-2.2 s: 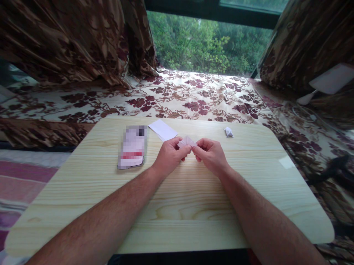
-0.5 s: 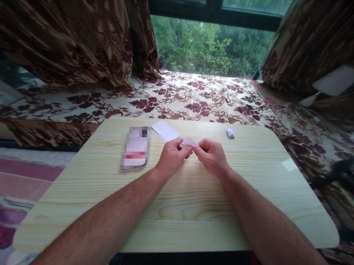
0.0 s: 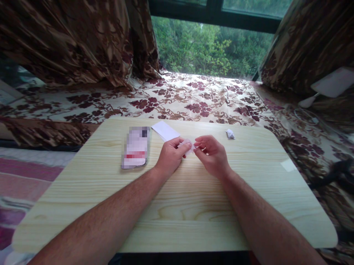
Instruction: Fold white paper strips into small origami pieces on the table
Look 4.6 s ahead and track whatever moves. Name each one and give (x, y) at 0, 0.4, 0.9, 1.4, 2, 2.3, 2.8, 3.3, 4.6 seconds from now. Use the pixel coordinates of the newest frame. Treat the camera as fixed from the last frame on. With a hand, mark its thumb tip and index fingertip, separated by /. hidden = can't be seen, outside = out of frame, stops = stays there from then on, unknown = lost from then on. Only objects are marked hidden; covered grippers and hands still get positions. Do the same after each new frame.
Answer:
small folded white paper piece: (189, 146) (189, 150) (190, 152) (193, 152) (193, 151) (193, 151) (191, 148) stops
left hand: (191, 144)/(191, 148) (192, 146)/(190, 152) (193, 149)/(192, 152) (196, 151)/(193, 155) (197, 152)/(194, 156) (197, 152)/(193, 156) stops
right hand: (195, 149)/(196, 143) (196, 152)/(193, 151) (197, 151)/(195, 152) (198, 151)/(199, 152) (199, 152)/(199, 152) (199, 152)/(199, 153) (196, 151)/(197, 151) (197, 151)/(198, 153) (198, 148)/(200, 151)

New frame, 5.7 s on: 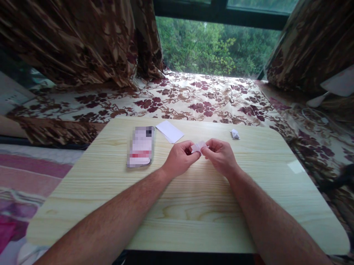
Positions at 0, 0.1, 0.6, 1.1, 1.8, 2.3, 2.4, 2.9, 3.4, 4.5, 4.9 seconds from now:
left hand: (201, 153)/(196, 155) (201, 153)/(197, 155) (200, 148)/(195, 152) (198, 146)/(194, 150) (194, 147)/(200, 144) (200, 156)/(203, 142) (200, 154)/(201, 140) (197, 148)/(192, 144) (196, 148)/(194, 143) (197, 147)/(195, 136) (195, 148)/(197, 144)
right hand: (202, 149)/(204, 152) (202, 149)/(205, 152) (202, 149)/(206, 154) (201, 148)/(203, 151) (201, 147)/(202, 145) (199, 149)/(198, 140) (202, 145)/(201, 141) (199, 148)/(201, 137) (200, 148)/(203, 149) (202, 146)/(201, 142) (204, 148)/(204, 146)

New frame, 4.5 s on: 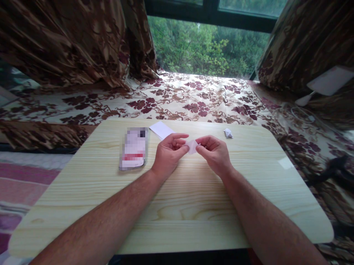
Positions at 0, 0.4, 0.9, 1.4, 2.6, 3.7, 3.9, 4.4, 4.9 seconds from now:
left hand: (191, 147)/(188, 137) (188, 149)/(191, 144) (190, 149)/(190, 147) (187, 149)/(188, 146) (192, 147)/(189, 145) (194, 148)/(190, 146) (195, 149)/(191, 146) (195, 149)/(190, 147) (195, 149)/(189, 148)
right hand: (196, 147)/(195, 143) (197, 148)/(198, 146) (197, 151)/(194, 149) (196, 151)/(193, 151) (195, 145)/(195, 148) (196, 144)/(196, 150) stops

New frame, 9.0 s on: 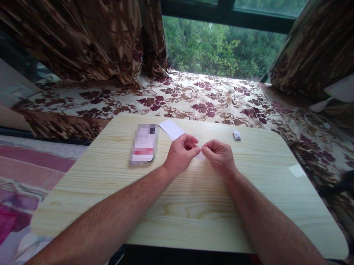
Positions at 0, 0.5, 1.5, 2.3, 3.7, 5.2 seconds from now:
small folded white paper piece: (200, 154) (201, 154) (198, 142) (197, 142) (201, 151) (202, 147)
left hand: (201, 149)/(197, 143) (201, 149)/(198, 144) (196, 143)/(192, 135) (198, 146)/(195, 134) (200, 149)/(199, 147) (203, 148)/(198, 143)
right hand: (203, 149)/(203, 152) (203, 149)/(204, 153) (200, 149)/(202, 153) (201, 147)/(201, 144) (205, 149)/(204, 147) (201, 148)/(203, 144)

